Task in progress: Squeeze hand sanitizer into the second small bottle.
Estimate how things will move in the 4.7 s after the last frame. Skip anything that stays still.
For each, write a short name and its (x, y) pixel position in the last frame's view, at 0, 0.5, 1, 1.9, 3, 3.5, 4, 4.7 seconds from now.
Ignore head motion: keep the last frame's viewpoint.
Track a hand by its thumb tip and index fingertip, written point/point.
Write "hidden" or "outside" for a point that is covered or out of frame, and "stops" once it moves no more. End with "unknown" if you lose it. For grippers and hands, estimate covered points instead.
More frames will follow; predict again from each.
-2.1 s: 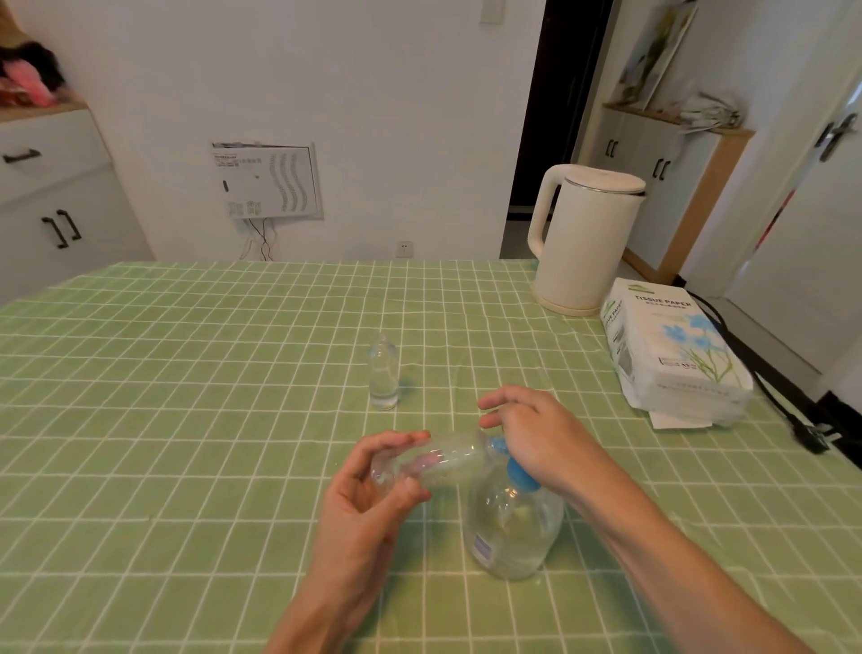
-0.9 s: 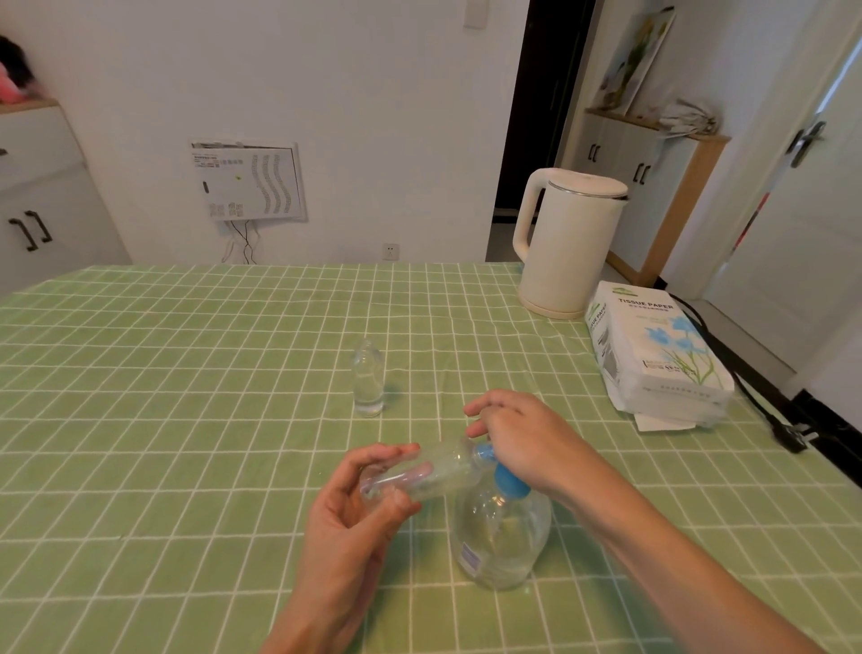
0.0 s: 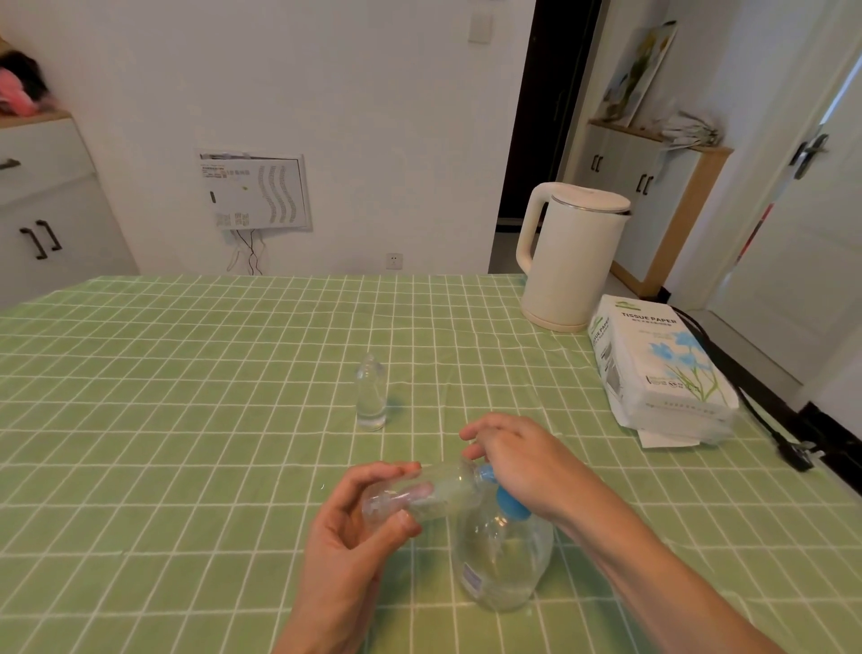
right hand: (484, 429)/(454, 427) (487, 437)/(450, 433) (481, 429)/(449, 439) (476, 406)/(442, 416) (474, 401)/(447, 413) (468, 386)/(467, 363) (488, 399)/(472, 367) (485, 392)/(481, 354)

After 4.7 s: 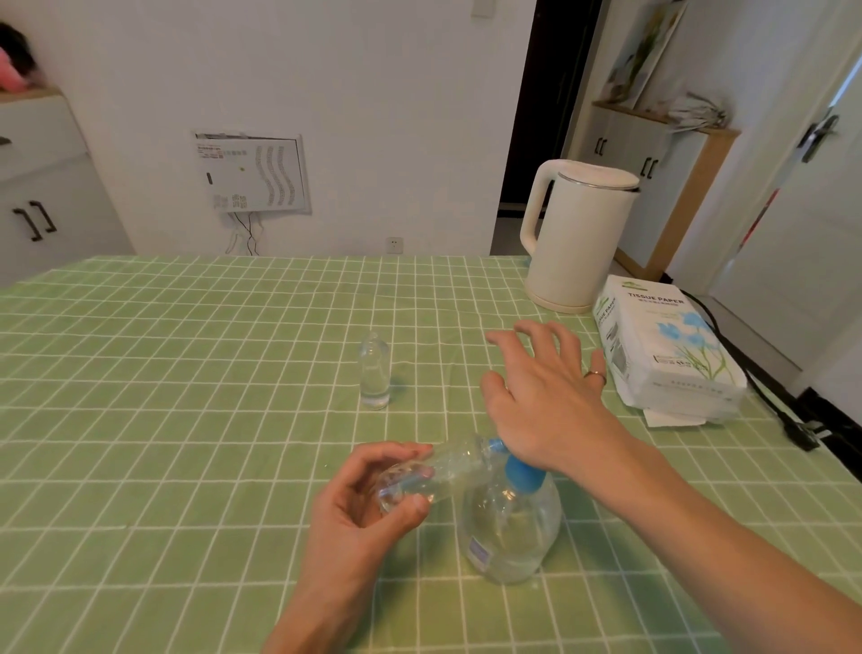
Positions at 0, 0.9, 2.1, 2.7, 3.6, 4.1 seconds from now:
right hand: (492, 368)/(488, 330) (498, 375)/(501, 336) (497, 376)/(497, 348) (498, 372)/(500, 349) (496, 384)/(493, 370) (495, 384)/(493, 374)

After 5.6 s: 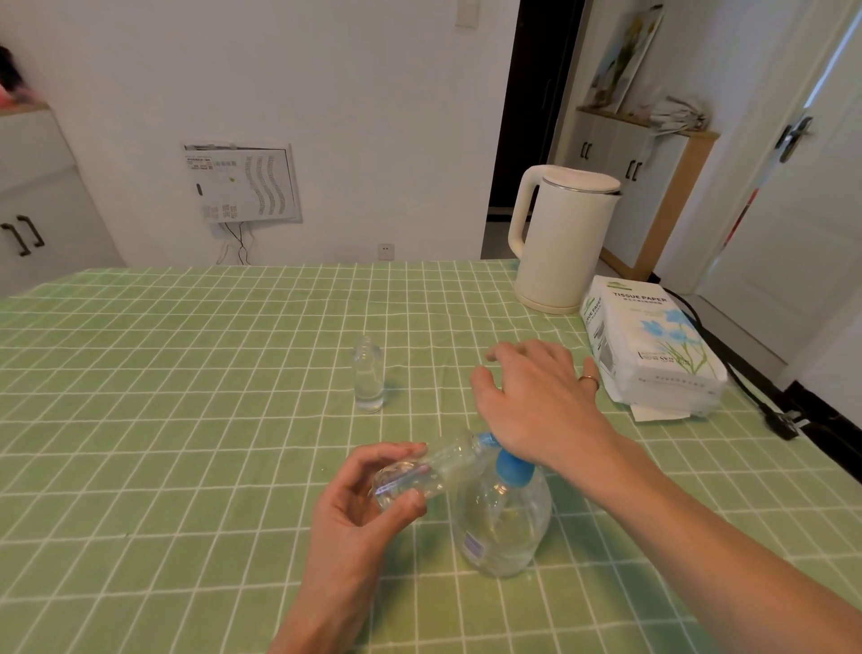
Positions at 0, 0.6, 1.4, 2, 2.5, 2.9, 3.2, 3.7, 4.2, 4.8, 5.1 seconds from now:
right hand: (481, 367)/(485, 363) (480, 372)/(481, 364) (483, 385)/(480, 383) (489, 386)/(482, 411) (490, 384)/(482, 406) (483, 371)/(489, 365) (482, 389)/(482, 383) (479, 386)/(495, 352) (478, 386)/(491, 366) stops

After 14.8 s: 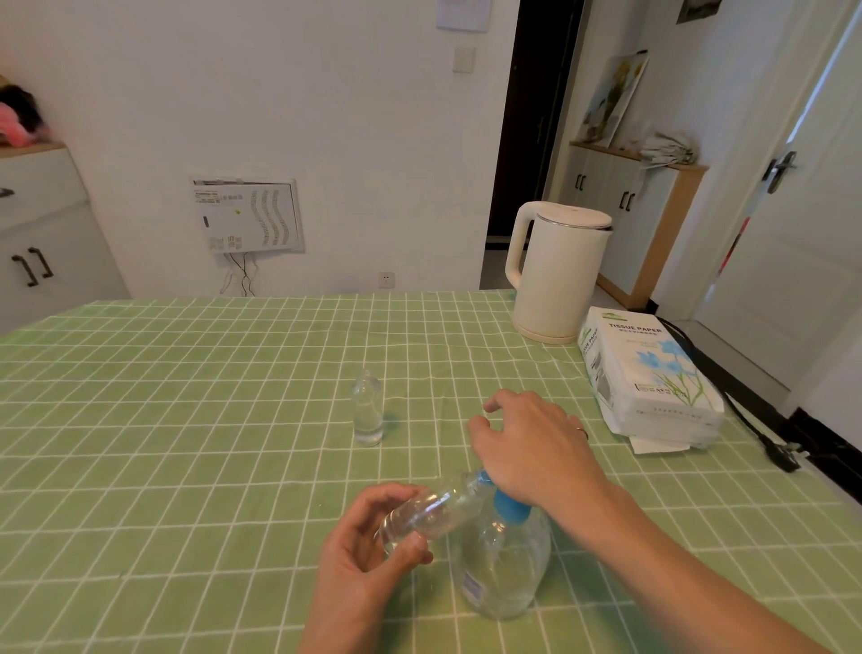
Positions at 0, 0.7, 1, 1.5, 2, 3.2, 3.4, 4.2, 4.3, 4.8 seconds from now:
left hand: (434, 555)/(419, 507) (445, 560)/(420, 505) (434, 556)/(418, 506) (439, 549)/(421, 497) (431, 548)/(421, 499) (423, 551)/(425, 510) (424, 545)/(430, 516) (420, 542)/(431, 513) (421, 539)/(430, 512) (419, 547)/(432, 514)
right hand: (477, 414)/(485, 405) (474, 407)/(486, 400) (477, 420)/(478, 419) (478, 422)/(480, 436) (475, 413)/(480, 416) (477, 415)/(477, 434) (478, 418)/(479, 437) (477, 409)/(482, 426) stops

